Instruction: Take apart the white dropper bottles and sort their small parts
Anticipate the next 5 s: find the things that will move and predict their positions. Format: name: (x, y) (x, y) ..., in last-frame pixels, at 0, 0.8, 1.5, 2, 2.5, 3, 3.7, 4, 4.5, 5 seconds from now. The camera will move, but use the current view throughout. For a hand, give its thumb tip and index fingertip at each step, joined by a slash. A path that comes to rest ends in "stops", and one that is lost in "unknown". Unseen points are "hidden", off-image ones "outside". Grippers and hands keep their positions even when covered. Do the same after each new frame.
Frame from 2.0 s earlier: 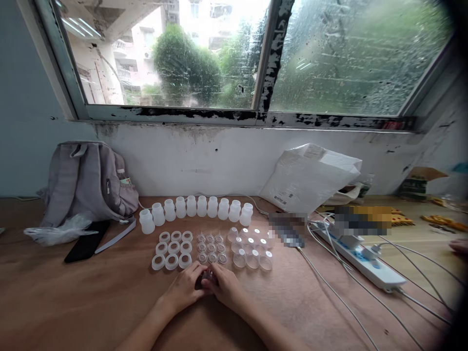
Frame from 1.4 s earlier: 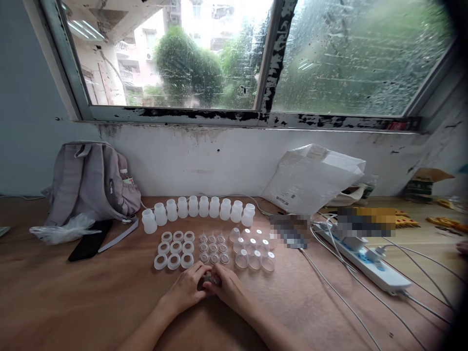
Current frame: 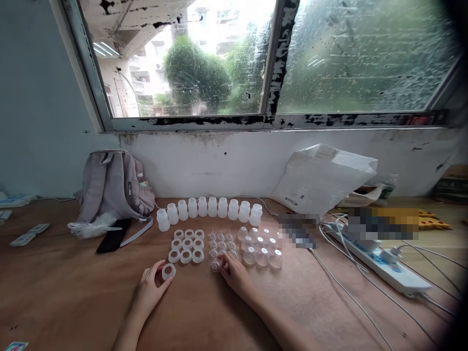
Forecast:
clear silicone nipple: (215, 265) (214, 268) (214, 268) (214, 268) (214, 268) (222, 256) (223, 253) (215, 252) stops
white plastic collar ring: (197, 256) (197, 256) (197, 256) (197, 256) (197, 256) (199, 253) (215, 257) stops
left hand: (168, 277)/(166, 264) (172, 278)/(167, 263) (165, 295)/(162, 277) (165, 300)/(161, 281) (181, 270)/(184, 259) (204, 254)/(200, 254) (211, 252)/(213, 248) (210, 251)/(213, 247) (212, 251)/(218, 247) (216, 256)/(219, 251)
right hand: (224, 268)/(218, 261) (236, 290)/(229, 285) (237, 300)/(232, 291) (235, 307)/(230, 293) (234, 294)/(229, 292) (221, 260)/(222, 257) (227, 258)/(223, 251) (224, 262)/(216, 254) (222, 258)/(221, 252) (218, 255)/(216, 255)

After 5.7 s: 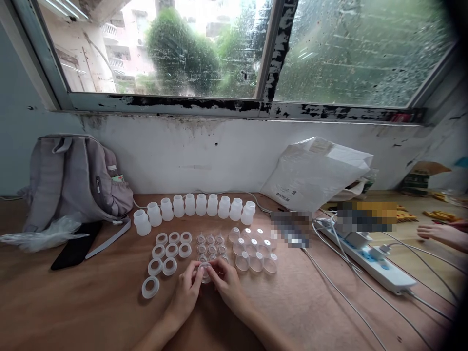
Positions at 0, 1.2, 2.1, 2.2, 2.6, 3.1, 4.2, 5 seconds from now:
left hand: (203, 268)/(206, 270) (203, 276)/(208, 264) (203, 277)/(209, 262) (203, 277)/(209, 261) (203, 275)/(209, 261) (203, 276)/(207, 264) (205, 275)/(207, 275) (195, 262)/(204, 266)
right hand: (208, 267)/(206, 269) (211, 274)/(208, 268) (210, 277)/(209, 271) (210, 277)/(209, 270) (209, 275)/(209, 270) (208, 274)/(209, 271) (209, 276)/(209, 277) (208, 272)/(212, 283)

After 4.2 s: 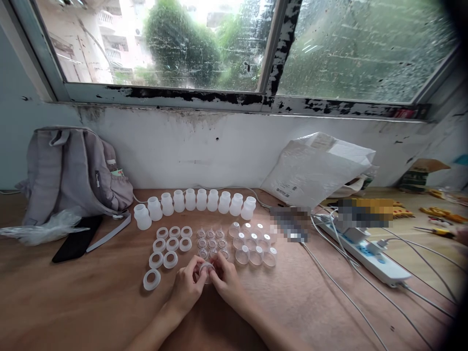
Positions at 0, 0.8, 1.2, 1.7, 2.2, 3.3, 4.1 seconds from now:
clear silicone nipple: (206, 269) (205, 266) (203, 270) (204, 265) (212, 257) (221, 254) (219, 259)
white plastic collar ring: (206, 272) (198, 265) (199, 269) (198, 263) (205, 256) (215, 252) (213, 262)
white plastic bottle: (142, 217) (142, 217) (142, 217) (142, 217) (141, 215) (194, 258) (191, 266)
left hand: (205, 268)/(208, 268) (195, 256)/(204, 259) (198, 258)/(201, 271) (198, 256)/(200, 255) (151, 216)/(129, 206) (199, 268)/(196, 248) (195, 274)/(192, 260)
right hand: (210, 268)/(210, 270) (209, 265)/(213, 275) (205, 273)/(210, 284) (208, 269)/(210, 278) (214, 262)/(216, 271) (226, 253)/(222, 249) (224, 255)/(226, 266)

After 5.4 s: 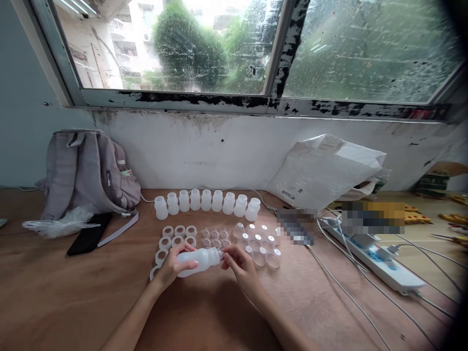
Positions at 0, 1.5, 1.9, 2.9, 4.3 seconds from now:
clear silicone nipple: (220, 255) (231, 256) (233, 260) (226, 248) (228, 261)
white plastic collar ring: (214, 256) (226, 258) (228, 262) (219, 252) (220, 264)
white plastic bottle: (194, 262) (211, 273) (215, 275) (204, 261) (203, 271)
clear dome cap: (248, 253) (248, 253) (248, 253) (251, 244) (227, 261)
left hand: (197, 262)/(195, 256) (216, 279)/(215, 264) (217, 286)/(219, 258) (207, 271)/(204, 253) (207, 280)/(204, 262)
right hand: (226, 254)/(224, 254) (225, 257)/(219, 252) (222, 258)/(221, 260) (247, 241)/(248, 233) (231, 257)/(227, 256)

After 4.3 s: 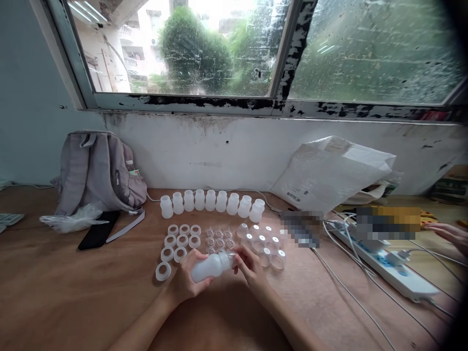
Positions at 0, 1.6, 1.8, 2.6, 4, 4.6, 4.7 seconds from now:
white plastic collar ring: (163, 271) (163, 271) (163, 271) (167, 271) (219, 263) stops
clear silicone nipple: (232, 259) (150, 202) hidden hidden hidden hidden hidden
white plastic collar ring: (224, 261) (152, 208) stops
white plastic bottle: (208, 268) (154, 215) stops
clear dome cap: (232, 259) (151, 204) stops
clear silicone nipple: hidden hidden hidden (233, 255) (224, 262) (218, 256) (217, 260)
left hand: (211, 278)/(209, 260) (161, 220)/(152, 214) unknown
right hand: (235, 256)/(232, 255) (225, 260)/(220, 260) (225, 260)/(220, 259) (236, 255)/(235, 250) (223, 266)/(220, 261) (225, 259)/(223, 255) (222, 260)/(220, 257)

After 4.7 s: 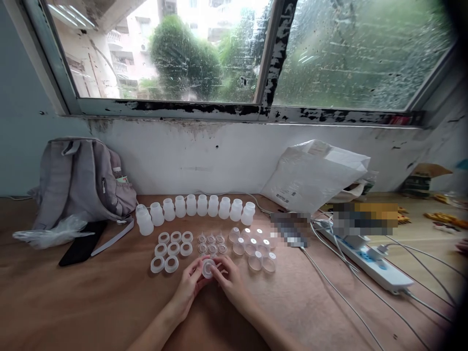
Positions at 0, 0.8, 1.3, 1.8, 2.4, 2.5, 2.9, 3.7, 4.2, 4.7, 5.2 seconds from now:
white plastic collar ring: (208, 268) (209, 269) (208, 270) (210, 276) (210, 277) (210, 277) (210, 278) (213, 276) (215, 279) (208, 276) (203, 270)
clear silicone nipple: (208, 266) (209, 267) (208, 267) (210, 271) (210, 272) (210, 272) (210, 273) (214, 273) (215, 276) (209, 274) (209, 269)
left hand: (203, 260)/(210, 256) (209, 273)/(208, 261) (208, 274)/(209, 263) (208, 270)/(209, 273) (209, 270)/(208, 273) (208, 270)/(207, 275) (209, 270)/(206, 276) (213, 279)/(213, 275) (214, 286)/(215, 279) (207, 272)/(207, 271) (203, 264)/(207, 261)
right hand: (213, 266)/(212, 263) (212, 272)/(211, 267) (212, 271)/(210, 268) (213, 268)/(213, 276) (211, 267)/(211, 272) (211, 268)/(211, 274) (210, 269)/(210, 275) (213, 274)/(215, 272) (216, 277)/(217, 273) (212, 271)/(213, 274) (214, 265)/(212, 267)

